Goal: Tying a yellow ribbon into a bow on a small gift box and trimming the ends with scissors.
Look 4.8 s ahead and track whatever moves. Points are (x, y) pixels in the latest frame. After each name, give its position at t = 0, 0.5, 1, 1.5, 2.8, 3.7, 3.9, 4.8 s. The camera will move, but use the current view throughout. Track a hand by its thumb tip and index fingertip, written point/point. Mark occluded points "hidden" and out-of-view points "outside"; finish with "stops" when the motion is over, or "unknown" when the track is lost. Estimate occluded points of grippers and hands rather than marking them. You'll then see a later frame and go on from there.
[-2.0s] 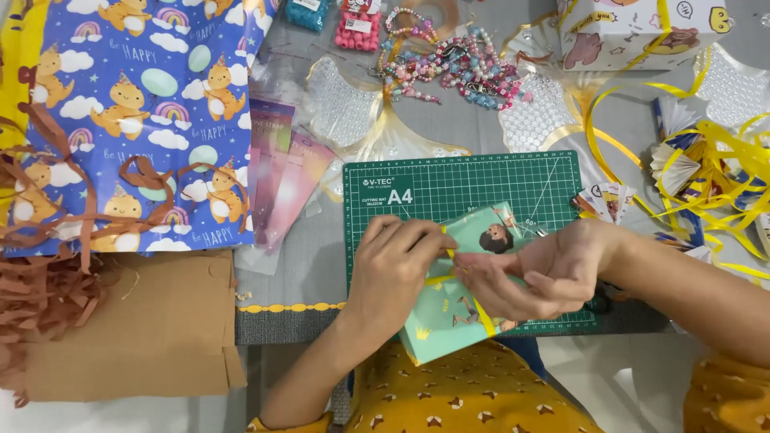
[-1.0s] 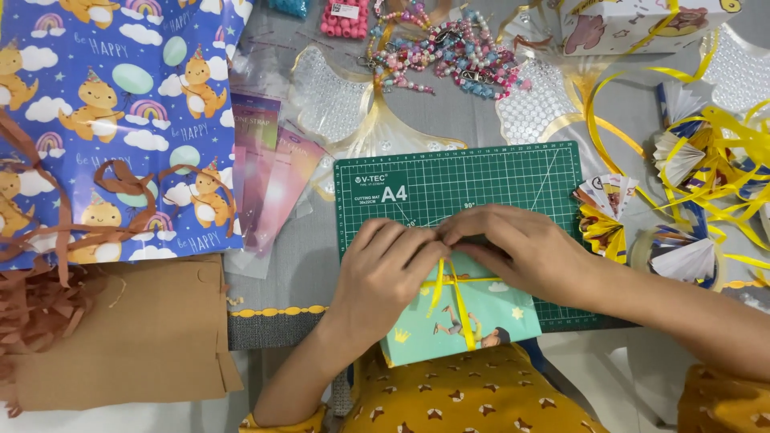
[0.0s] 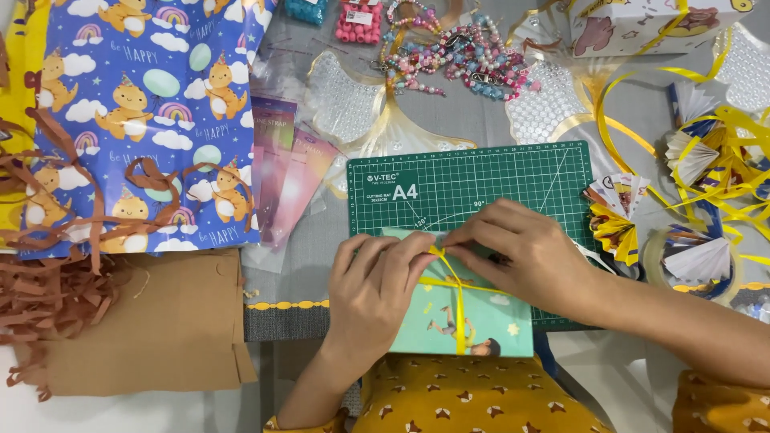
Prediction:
mint green wrapped gift box: (457, 293) (435, 285) (436, 285) (460, 279) (449, 279) stops
thin yellow ribbon: (455, 275) (439, 274) (440, 278) (463, 268) (456, 268) (451, 270) (453, 271) (458, 276)
left hand: (437, 251)/(426, 240) (440, 238)/(440, 223) (443, 245)/(446, 228) (455, 276)/(442, 268) (457, 267)/(452, 268) (439, 254)/(433, 259) (438, 251)/(433, 258) (446, 279)/(449, 284)
right hand: (453, 253)/(447, 242) (452, 259)/(450, 253) (443, 271)/(449, 262) (468, 262)/(463, 253) (462, 329)/(473, 292) (474, 330)/(479, 301) (477, 320)/(493, 307) (473, 324)/(492, 306)

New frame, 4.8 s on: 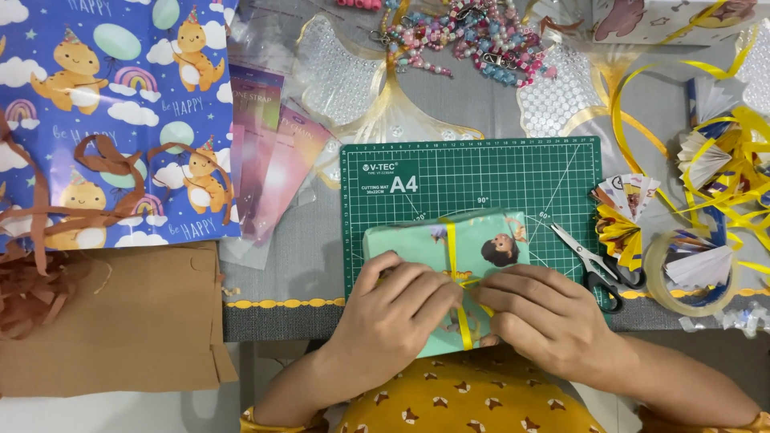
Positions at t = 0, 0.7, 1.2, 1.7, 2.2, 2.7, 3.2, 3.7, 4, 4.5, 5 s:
thin yellow ribbon: (461, 284) (455, 291) (457, 294) (449, 292) stops
left hand: (448, 287)/(451, 293) (433, 264)/(431, 283) (444, 284)/(444, 296) (436, 287)/(432, 300) (439, 297)/(421, 291) (429, 286)/(423, 313) (436, 291)/(429, 310) (436, 289)/(420, 319) (444, 293)/(421, 323) stops
right hand: (476, 338)/(496, 317) (491, 340)/(506, 354) (488, 315)/(502, 341) (480, 337)/(490, 352) (480, 332)/(498, 341) (478, 350)/(493, 353) (482, 334)/(508, 342) (486, 323)/(507, 340) (540, 283)/(541, 278) (477, 332)/(484, 303) (479, 312)/(485, 307)

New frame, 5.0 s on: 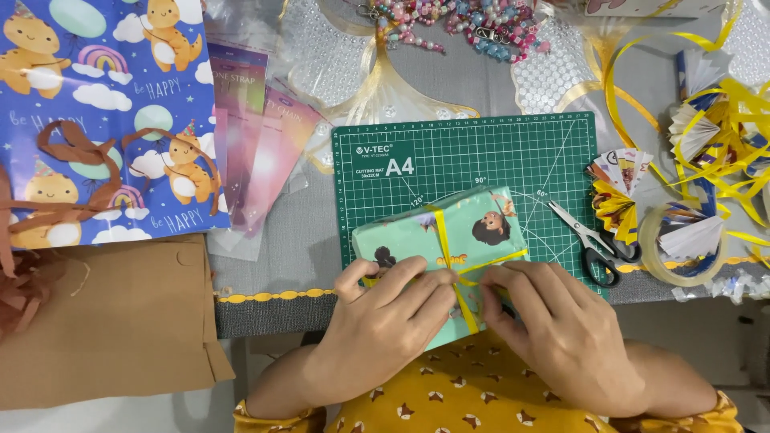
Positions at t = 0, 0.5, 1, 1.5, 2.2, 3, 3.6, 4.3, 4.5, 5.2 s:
left hand: (445, 274)/(431, 307) (442, 278)/(427, 304) (440, 279)/(430, 298) (447, 274)/(437, 289) (439, 276)/(435, 285) (450, 276)/(432, 282) (445, 274)/(430, 285) (447, 274)/(436, 286) (446, 277)/(435, 286) (456, 273)/(428, 281)
right hand: (485, 291)/(491, 285) (466, 272)/(464, 258) (471, 277)/(454, 264) (469, 277)/(484, 253) (462, 291)/(491, 255) (471, 284)/(490, 259) (475, 287)/(487, 265) (474, 288)/(492, 264) (468, 286)/(497, 262) (490, 312)/(490, 300)

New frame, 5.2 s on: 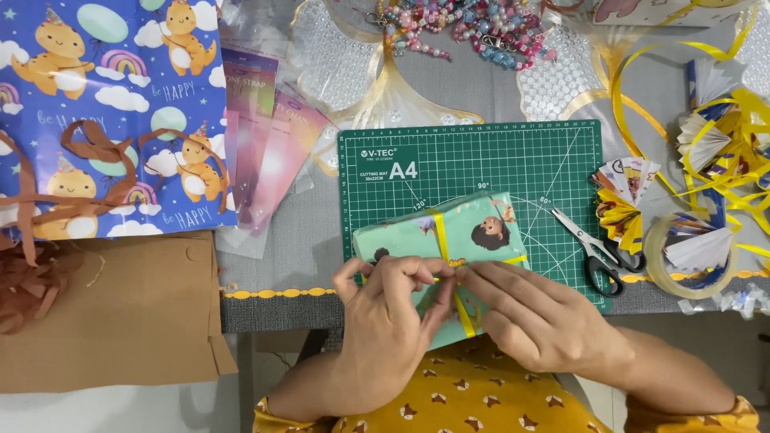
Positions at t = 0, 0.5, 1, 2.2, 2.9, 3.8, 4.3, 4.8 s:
left hand: (452, 276)/(423, 283) (446, 282)/(422, 286) (452, 283)/(424, 279) (445, 274)/(435, 271) (418, 258)/(423, 270) (432, 265)/(426, 271) (425, 270)/(424, 275) (422, 269)/(426, 277)
right hand: (484, 316)/(484, 304) (486, 291)/(507, 293) (481, 278)/(512, 280) (457, 281)/(489, 318) (454, 294)/(487, 327) (447, 292)/(480, 320) (447, 294)/(453, 310) (462, 291)/(486, 313)

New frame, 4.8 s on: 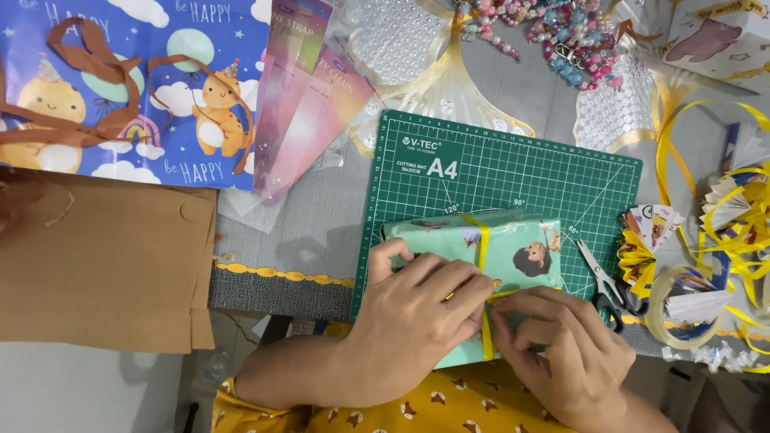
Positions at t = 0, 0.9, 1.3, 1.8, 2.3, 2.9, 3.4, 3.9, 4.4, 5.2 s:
mint green wrapped gift box: (474, 291) (480, 294) (490, 296) (491, 293) (493, 294) (497, 293) (500, 296) stops
thin yellow ribbon: (487, 300) (492, 297) (501, 299) (507, 290) (505, 294) (506, 292) (509, 299) (506, 297) (514, 300) (506, 308)
left hand: (465, 283)/(473, 295) (474, 282)/(479, 299) (482, 291)/(478, 291) (484, 307)/(505, 305) (488, 321)/(488, 298) (492, 302)/(491, 300) (492, 306)/(484, 298) (488, 300)/(486, 304) (486, 303)/(480, 307) (491, 319)/(494, 328)
right hand: (497, 312)/(522, 340) (511, 292)/(514, 308) (510, 334)/(547, 308) (532, 298)/(537, 269) (529, 300)/(523, 284) (528, 300)/(522, 286) (530, 350)/(515, 274) (522, 300)/(518, 286) (545, 307)/(530, 279) (522, 311)/(510, 290)

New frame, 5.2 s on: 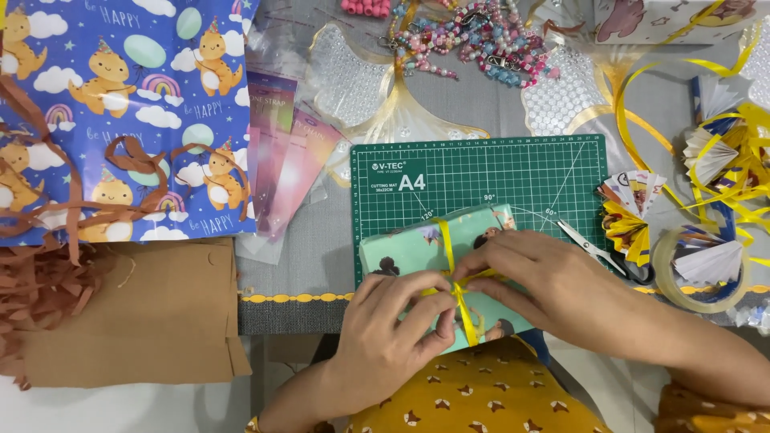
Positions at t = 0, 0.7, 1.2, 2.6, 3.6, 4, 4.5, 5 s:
left hand: (444, 300)/(446, 306) (420, 295)/(422, 302) (422, 292)/(420, 308) (459, 292)/(463, 285) (463, 302)/(467, 300) (446, 282)/(455, 306) (428, 271)/(447, 299) (436, 263)/(449, 287)
right hand: (474, 290)/(460, 272) (509, 273)/(480, 273) (488, 307)/(464, 279) (501, 302)/(473, 286) (496, 303)/(473, 281) (505, 307)/(482, 286) (510, 329)/(496, 305) (508, 321)/(492, 288)

